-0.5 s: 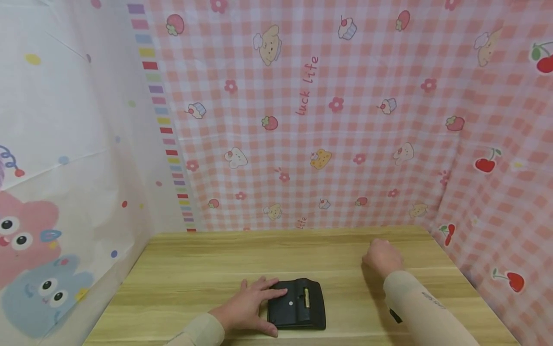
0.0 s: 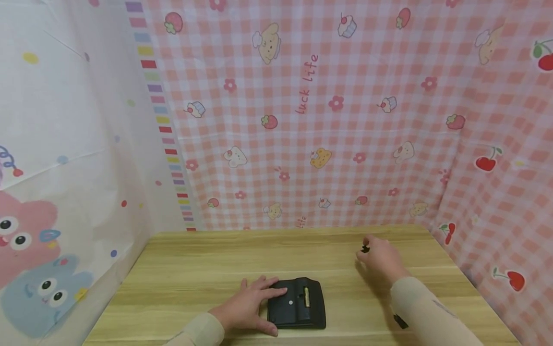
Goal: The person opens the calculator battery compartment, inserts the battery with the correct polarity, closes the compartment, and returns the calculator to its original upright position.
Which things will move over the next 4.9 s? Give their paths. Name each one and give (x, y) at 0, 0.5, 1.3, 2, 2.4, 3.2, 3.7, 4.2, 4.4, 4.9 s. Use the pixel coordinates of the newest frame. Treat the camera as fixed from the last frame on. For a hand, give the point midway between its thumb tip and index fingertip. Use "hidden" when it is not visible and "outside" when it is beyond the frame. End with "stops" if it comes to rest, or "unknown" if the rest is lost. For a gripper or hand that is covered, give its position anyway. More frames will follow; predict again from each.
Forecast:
small black battery cover: (365, 249) (355, 253) (324, 284) (313, 295) (311, 295) (306, 297) (304, 301) stops
right hand: (356, 247) (347, 251) (321, 281) (310, 291) (309, 292) (305, 294) stops

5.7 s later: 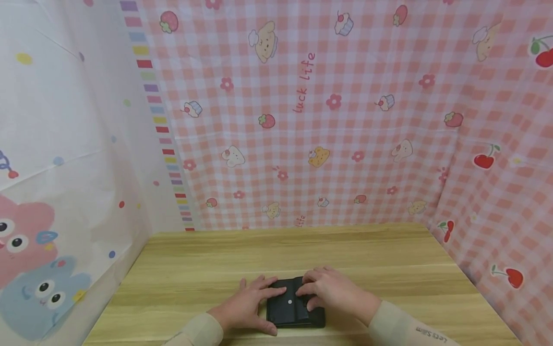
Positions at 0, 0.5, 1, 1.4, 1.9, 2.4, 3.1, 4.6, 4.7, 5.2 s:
right hand: (299, 296) (299, 291) (312, 274) (317, 273) (315, 279) (309, 281) stops

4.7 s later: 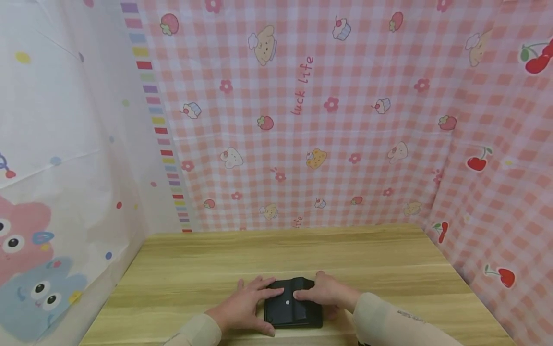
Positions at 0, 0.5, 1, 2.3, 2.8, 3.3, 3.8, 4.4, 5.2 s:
right hand: (304, 282) (304, 281) (307, 278) (306, 289) (304, 290) (303, 292) stops

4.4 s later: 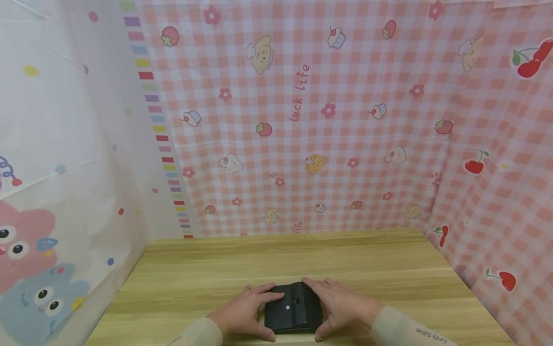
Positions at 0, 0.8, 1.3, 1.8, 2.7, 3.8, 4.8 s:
black desktop calculator: (293, 308) (293, 308) (293, 308) (293, 308) (293, 307) (292, 294) (295, 284)
small black battery cover: (299, 304) (299, 304) (299, 304) (299, 304) (299, 303) (299, 289) (303, 278)
right hand: (305, 300) (305, 300) (304, 300) (304, 300) (305, 299) (307, 289) (311, 280)

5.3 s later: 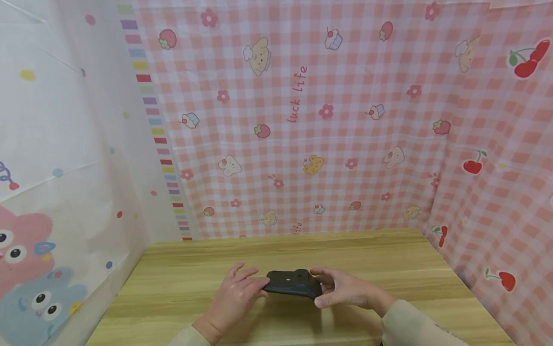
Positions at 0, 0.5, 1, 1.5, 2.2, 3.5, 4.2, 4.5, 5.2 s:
left hand: (268, 282) (265, 280) (263, 277) (264, 277) (264, 277) (274, 290) (277, 293) stops
right hand: (309, 279) (311, 280) (312, 275) (314, 272) (315, 271) (313, 260) (311, 257) stops

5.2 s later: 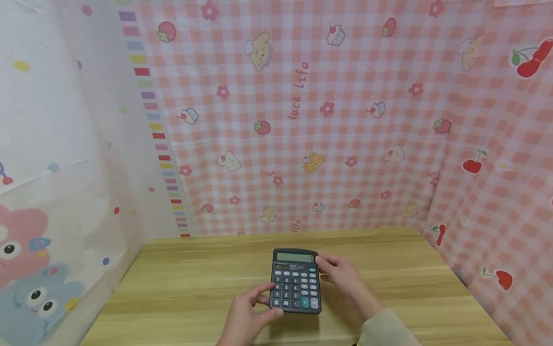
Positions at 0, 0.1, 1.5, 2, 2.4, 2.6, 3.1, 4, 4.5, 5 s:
black desktop calculator: (296, 281) (295, 280) (293, 278) (292, 277) (292, 278) (292, 280) (290, 279) (287, 277) (287, 276) (285, 271)
left hand: (280, 291) (280, 291) (277, 291) (273, 285) (266, 281) (268, 282) (267, 282) (264, 281) (264, 280) (263, 276)
right hand: (312, 253) (312, 253) (308, 260) (309, 265) (309, 266) (308, 267) (307, 267) (307, 279) (306, 279) (305, 274)

